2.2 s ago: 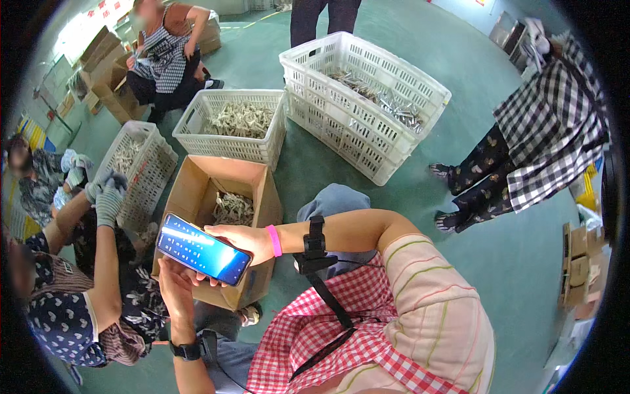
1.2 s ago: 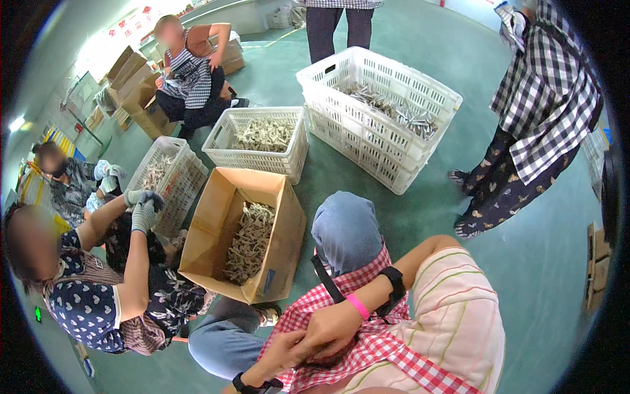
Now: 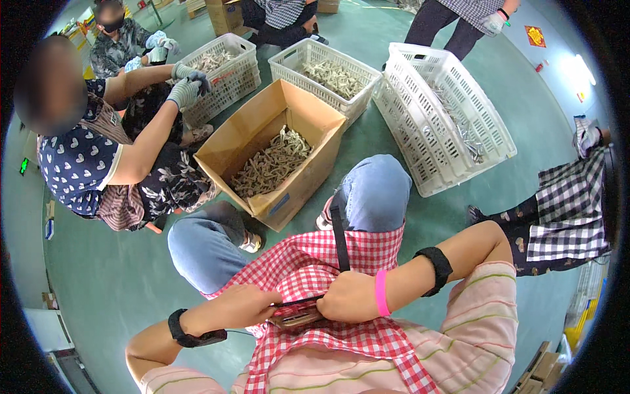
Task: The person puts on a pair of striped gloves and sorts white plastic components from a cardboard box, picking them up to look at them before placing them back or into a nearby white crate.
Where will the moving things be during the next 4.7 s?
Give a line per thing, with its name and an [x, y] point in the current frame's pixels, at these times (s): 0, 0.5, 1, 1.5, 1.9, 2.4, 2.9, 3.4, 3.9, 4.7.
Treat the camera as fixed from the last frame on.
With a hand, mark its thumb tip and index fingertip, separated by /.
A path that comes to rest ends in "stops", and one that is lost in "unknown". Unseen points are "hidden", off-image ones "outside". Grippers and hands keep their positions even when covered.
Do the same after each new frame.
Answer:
smartphone: [297, 317] [295, 312] [276, 316] hidden hidden hidden hidden hidden hidden hidden
left hand: [273, 308]/[277, 302] [272, 310]/[273, 304] [258, 311]/[266, 303] [265, 317]/[270, 306] [262, 325]/[266, 320] [258, 310]/[259, 299] [264, 322]/[261, 312] [265, 324]/[261, 317] [254, 322]/[256, 310] [226, 301]/[227, 291]
right hand: [335, 311]/[336, 306] [333, 306]/[335, 300] [301, 311]/[298, 301] [302, 305]/[306, 295] [273, 305]/[263, 300] [262, 314]/[261, 311] [272, 304]/[263, 298] [278, 299]/[271, 294] [266, 298]/[263, 289] [360, 253]/[359, 248]

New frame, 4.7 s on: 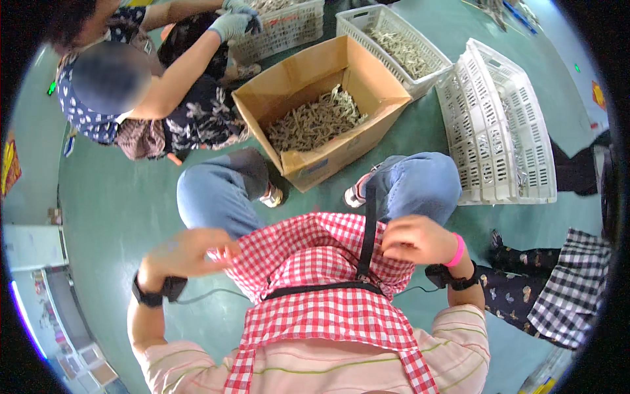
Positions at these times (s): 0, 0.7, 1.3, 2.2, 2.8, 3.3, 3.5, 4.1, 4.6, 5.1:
striped work glove with grey fingers: hidden hidden hidden hidden hidden hidden hidden hidden [338, 274] [294, 172]
striped work glove with blue cuff: hidden hidden hidden hidden hidden hidden hidden [331, 271] [341, 264] [329, 158]
left hand: [232, 266]/[235, 254] [340, 217]/[336, 208] [325, 251]/[327, 251] [344, 272]/[347, 265] [346, 263]/[347, 259] [329, 267]/[337, 257] [324, 268]/[334, 255] [317, 269]/[332, 264] [327, 269]/[333, 261] [292, 129]/[307, 126]
right hand: [387, 254]/[388, 248] [387, 202]/[397, 199] [361, 177]/[369, 174] [373, 310]/[359, 300] [360, 276]/[365, 265] [349, 259]/[355, 250] [350, 254]/[356, 246] [348, 256]/[347, 232] [347, 255]/[351, 249] [363, 236]/[368, 197]

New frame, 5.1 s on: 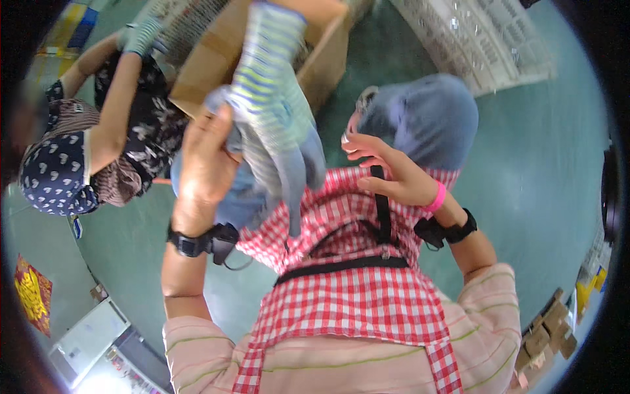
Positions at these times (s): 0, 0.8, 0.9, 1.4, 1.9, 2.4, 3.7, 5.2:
striped work glove with grey fingers: [246, 148] [254, 56] [256, 56] [273, 51] [295, 45] [291, 35] [275, 50] outside
striped work glove with blue cuff: [279, 113] [294, 21] [294, 21] [276, 58] [247, 93] [251, 92] [255, 95] [274, 61]
left hand: [219, 105]/[238, 91] [240, 24]/[252, 16] [239, 26]/[250, 18] [260, 22]/[266, 13] [270, 38]/[274, 17] [277, 44]/[284, 22] [268, 37]/[269, 39] [288, 9]/[277, 6]
right hand: [361, 183]/[350, 134] outside outside [285, 53]/[276, 32] outside/[300, 3] outside [289, 84]/[290, 77] outside

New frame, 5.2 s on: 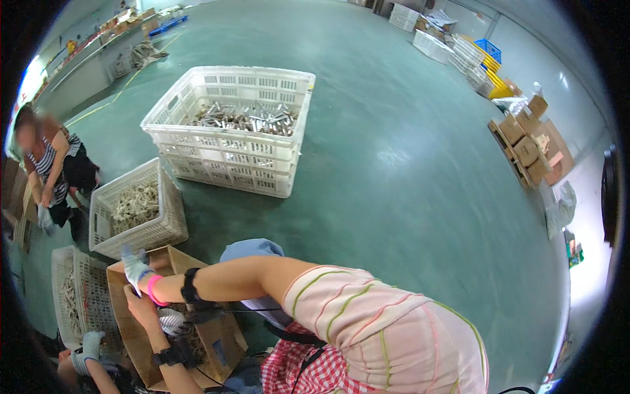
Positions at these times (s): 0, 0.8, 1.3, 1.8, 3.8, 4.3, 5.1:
striped work glove with grey fingers: [136, 268] [135, 228] [148, 242] [156, 228] [150, 251] [170, 230] [131, 235]
striped work glove with blue cuff: [171, 321] [162, 285] [129, 295] [176, 303] [131, 289] [181, 304] [169, 310]
left hand: [142, 283]/[135, 285] [137, 243]/[135, 245] [153, 270]/[147, 269] [180, 255]/[179, 262] [168, 259]/[164, 255] [215, 262]/[198, 260] [206, 276]/[196, 266]
right hand: [126, 263]/[126, 280] [124, 213]/[114, 220] [127, 210]/[127, 224] [148, 187]/[131, 205] [133, 260]/[134, 255] [143, 235]/[131, 225] [99, 204]/[91, 229]

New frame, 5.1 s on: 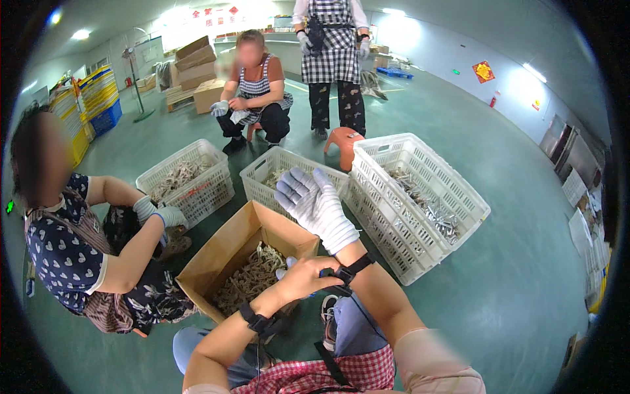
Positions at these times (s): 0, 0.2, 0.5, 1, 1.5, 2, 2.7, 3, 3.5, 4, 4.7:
striped work glove with grey fingers: [317, 207] [309, 228] [303, 243] [288, 270] [304, 254] [300, 255] [298, 265] [297, 269] [297, 265] [299, 268] [292, 270]
striped work glove with blue cuff: [287, 271] [291, 288] [269, 295] [250, 277] [263, 254] [264, 264] [260, 264] [262, 273] [262, 271] [261, 263] [267, 248]
left hand: [340, 280]/[340, 268] [334, 284]/[334, 270] [274, 262]/[279, 259] [228, 238]/[237, 233] [241, 245]/[247, 243] [256, 260]/[259, 255] [253, 265]/[250, 256] [254, 273]/[254, 261] [256, 266]/[251, 264] [254, 260]/[250, 260] [270, 278]/[272, 267]
right hand: [315, 166]/[293, 173] [287, 202]/[279, 197] [279, 216]/[265, 218] [251, 272]/[244, 254] [269, 245]/[264, 244] [267, 242]/[266, 237] [264, 259]/[264, 254] [261, 266]/[265, 260] stops

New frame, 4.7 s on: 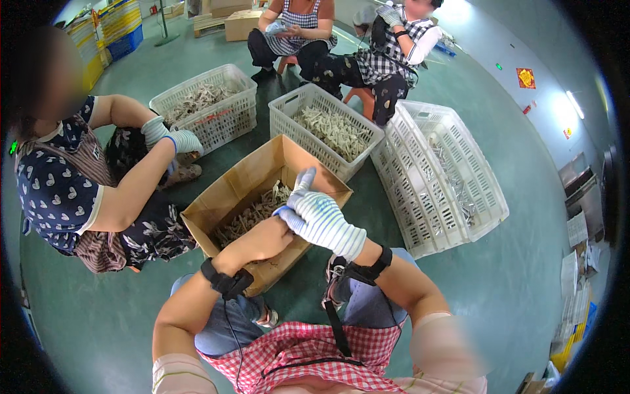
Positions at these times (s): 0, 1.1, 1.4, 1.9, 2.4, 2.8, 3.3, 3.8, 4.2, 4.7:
striped work glove with grey fingers: [323, 223] [255, 213] [266, 205] [284, 219] [261, 232] [265, 223] [270, 246] [299, 271] [322, 264] [309, 264]
striped work glove with blue cuff: [298, 192] [200, 170] [223, 163] [241, 173] [232, 183] [224, 172] [203, 187] [306, 320] [313, 309] [306, 317]
left hand: [294, 228]/[298, 214] [213, 143]/[219, 136] [230, 140]/[235, 133] [251, 156]/[255, 145] [250, 153]/[243, 144] [220, 140]/[215, 122] [199, 146]/[200, 124] [343, 332]/[377, 321] [346, 321]/[375, 322] [346, 343]/[374, 340]
right hand: [287, 208]/[294, 206] [232, 195]/[239, 192] [238, 182]/[240, 171] [251, 190]/[249, 188] [222, 220]/[218, 212] [236, 192]/[241, 179] [235, 245]/[230, 229] [263, 282]/[248, 288] [285, 291]/[265, 285] [271, 271]/[267, 277]

